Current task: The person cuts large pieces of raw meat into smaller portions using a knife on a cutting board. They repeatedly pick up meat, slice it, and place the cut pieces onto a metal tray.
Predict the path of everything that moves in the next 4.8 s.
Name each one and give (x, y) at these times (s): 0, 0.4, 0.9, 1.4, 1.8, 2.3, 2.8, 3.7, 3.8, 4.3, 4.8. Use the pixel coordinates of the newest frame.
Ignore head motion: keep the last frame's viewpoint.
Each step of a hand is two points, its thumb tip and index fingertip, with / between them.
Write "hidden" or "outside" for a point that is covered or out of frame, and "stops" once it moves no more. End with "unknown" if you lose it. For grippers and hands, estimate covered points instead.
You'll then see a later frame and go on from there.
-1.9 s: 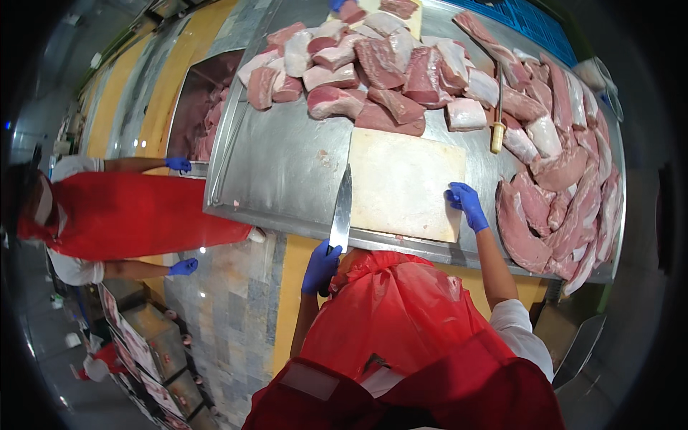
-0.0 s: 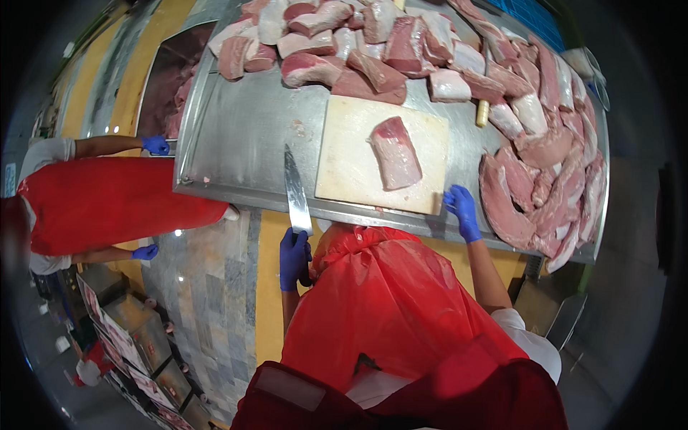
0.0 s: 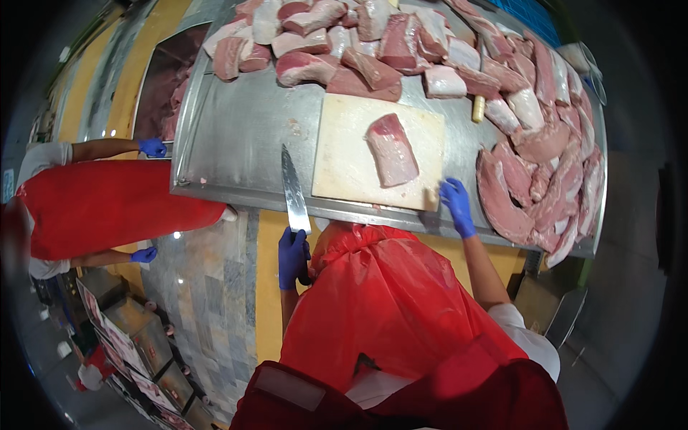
large knife with black handle: (294, 197) (308, 197) (335, 195) (364, 146) (369, 134) (373, 139) (372, 153) (378, 184) (380, 179) (393, 197) (401, 200)
large pork loin piece with dark red end: (391, 150) (378, 138) (396, 157) (396, 158) (403, 161) (403, 163) (403, 163) (405, 158) (405, 157) (402, 159) (399, 158)
left hand: (303, 232)/(305, 234) (312, 233)/(313, 233) (340, 232)/(338, 224) (353, 163)/(355, 141) (357, 147)/(353, 155) (361, 146)/(353, 154) (365, 161)/(356, 171) (378, 196)/(372, 206) (382, 188)/(375, 193) (392, 193)/(390, 201) (397, 202)/(395, 207)
right hand: (442, 185)/(446, 177) (386, 157)/(384, 124) (401, 154)/(409, 128) (394, 164)/(407, 133) (395, 161)/(417, 134) (399, 151)/(417, 133) (399, 150)/(416, 132) (398, 148)/(418, 133) (397, 146)/(418, 130) stops

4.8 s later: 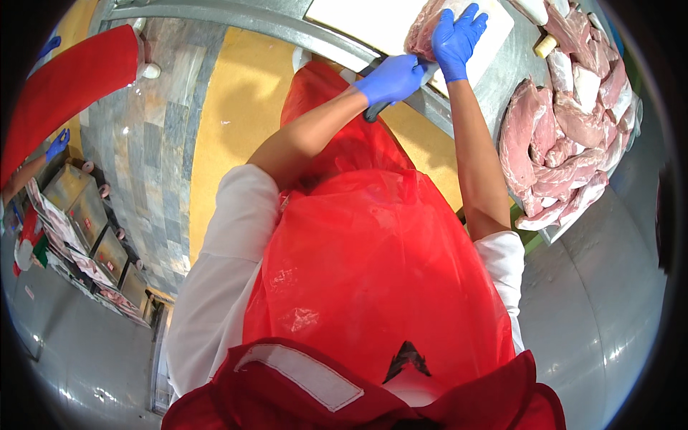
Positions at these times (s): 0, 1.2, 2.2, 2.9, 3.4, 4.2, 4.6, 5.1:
large knife with black handle: (427, 71) (298, 28) (193, 9) outside outside outside outside outside
large pork loin piece with dark red end: (432, 29) (459, 41) hidden hidden hidden hidden hidden hidden
medium pork loin piece with fat side: outside outside hidden outside outside outside (440, 10) (435, 12)
left hand: (422, 70)/(413, 76) (270, 78)/(274, 87) (200, 47)/(205, 51) (219, 36)/(222, 42) (258, 20)/(262, 28) (262, 20)/(266, 27) (255, 19)/(258, 24) outside
right hand: (443, 13)/(475, 10) (494, 61)/(484, 52) unknown

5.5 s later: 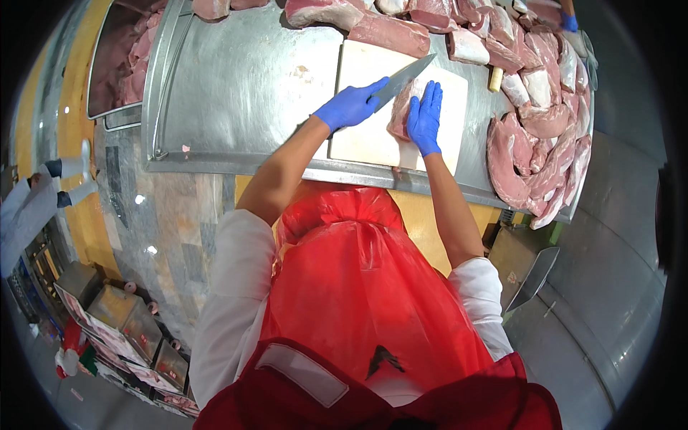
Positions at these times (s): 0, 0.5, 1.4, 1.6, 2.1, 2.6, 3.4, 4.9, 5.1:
large knife with black handle: (392, 86) (382, 110) (394, 123) (392, 133) (390, 152) (406, 137) (405, 164) (334, 139) (370, 123)
left hand: (376, 99)/(386, 79) (365, 126)/(373, 104) (390, 140)/(392, 115) (388, 149)/(389, 122) (385, 165)/(384, 137) (405, 142)/(402, 118) (394, 181)/(397, 155) (323, 180)/(315, 143) (354, 167)/(351, 131)
right hand: (414, 99)/(432, 84) (414, 98)/(433, 84) (420, 100)/(437, 87) (416, 100)/(434, 87) (408, 98)/(435, 85) (413, 91)/(439, 81) (410, 91)/(437, 80) (452, 112)/(444, 102) (439, 105)/(443, 100)

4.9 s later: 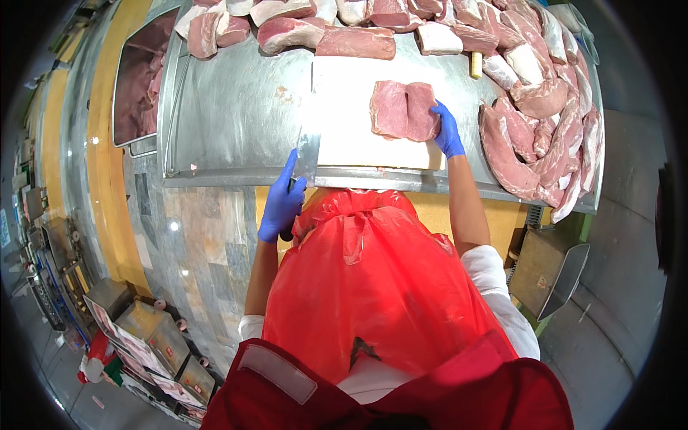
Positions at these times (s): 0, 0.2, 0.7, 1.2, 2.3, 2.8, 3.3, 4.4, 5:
large knife with black handle: (308, 145) (337, 125) (392, 105) (396, 110) (257, 170) (212, 187) (256, 191) (292, 154) (346, 99)
medium pork loin piece with fat side: (404, 111) (399, 110) (399, 109) (398, 110) (375, 108) (116, 64) hidden hidden hidden
small pork loin piece: hidden hidden hidden hidden (322, 8) (322, 8) (343, 8) (369, 98) (371, 98)
left hand: (302, 182)/(293, 151) (328, 168)/(322, 135) (386, 136)/(378, 109) (390, 147)/(382, 118) (270, 209)/(254, 189) (227, 220)/(214, 202) (267, 223)/(253, 206) (293, 196)/(283, 169) (343, 125)/(337, 101)
right hand: (432, 105)/(426, 98) (416, 99)/(424, 95) (413, 98)/(415, 99) (413, 97)/(412, 100) (365, 102)/(364, 94) (168, 42)/(165, 49) (335, 27)/(334, 9) (369, 98)/(389, 71) (372, 92)/(378, 70)

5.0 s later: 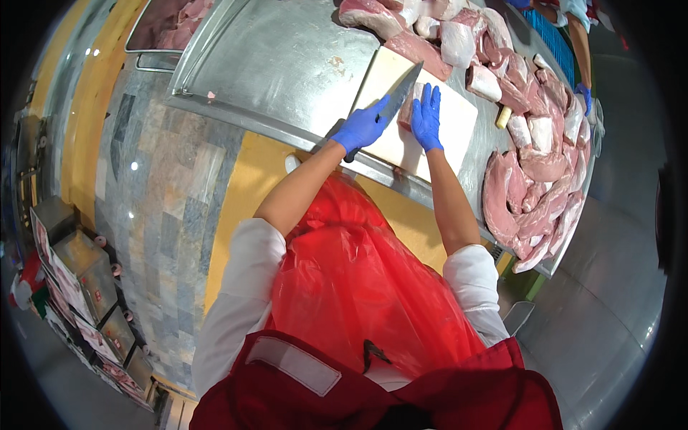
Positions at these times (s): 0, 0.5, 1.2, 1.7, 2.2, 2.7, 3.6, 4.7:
large knife with black handle: (397, 97) (393, 119) (406, 124) (404, 132) (405, 144) (405, 157) (322, 131) (275, 131)
small pork loin piece: (414, 106) (414, 109) (417, 102) (416, 100) (413, 105) (414, 105) (429, 111) (298, 20)
left hand: (384, 119)/(387, 95) (375, 147)/(381, 120) (396, 143)/(396, 116) (399, 145)/(398, 118) (402, 157)/(400, 131) (394, 173)/(397, 146) (302, 174)/(300, 143) (280, 171)/(267, 145)
right hand: (415, 102)/(428, 86) (417, 102)/(430, 87) (416, 102)/(433, 89) (415, 96)/(431, 82) (416, 96)/(434, 84) (415, 92)/(433, 82) (444, 109)/(443, 106) (320, 2)/(309, 2)

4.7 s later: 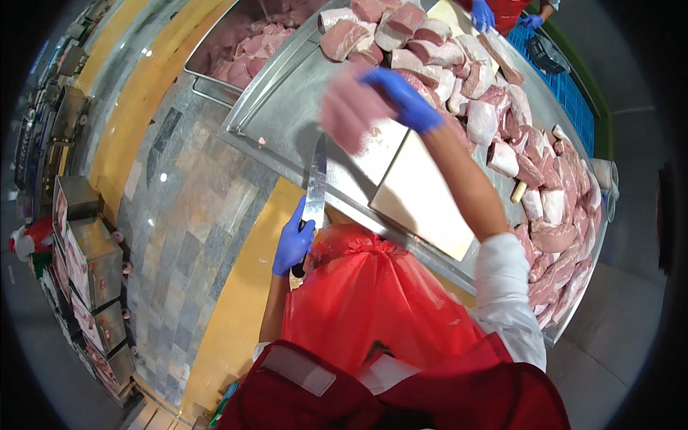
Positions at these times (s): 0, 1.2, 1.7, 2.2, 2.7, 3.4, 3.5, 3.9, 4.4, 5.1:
large knife with black handle: (315, 188) (331, 173) (316, 184) (355, 177) (345, 174) (355, 174) (350, 172) (364, 168) (392, 185) (419, 201)
short pork loin piece with pale skin: (482, 121) (474, 117) (488, 116) (434, 174) (438, 189) (454, 189) (450, 187) (443, 203) (454, 204) (453, 211)
left hand: (313, 224)/(305, 199) (325, 213)/(325, 212) (316, 221)/(316, 220) (341, 212)/(343, 208) (338, 212)/(339, 206) (342, 209)/(344, 199) (341, 208)/(341, 198) (350, 203)/(352, 193) (374, 212)/(373, 197) (409, 216)/(412, 197)
right hand: (369, 83)/(360, 80) (457, 124)/(482, 120) (480, 126)/(499, 116) (425, 188)/(452, 166) (488, 184)/(499, 170) (471, 191)/(481, 166) (456, 194)/(465, 168) (481, 218)/(479, 209) (450, 207)/(463, 189) (456, 206)/(467, 194)

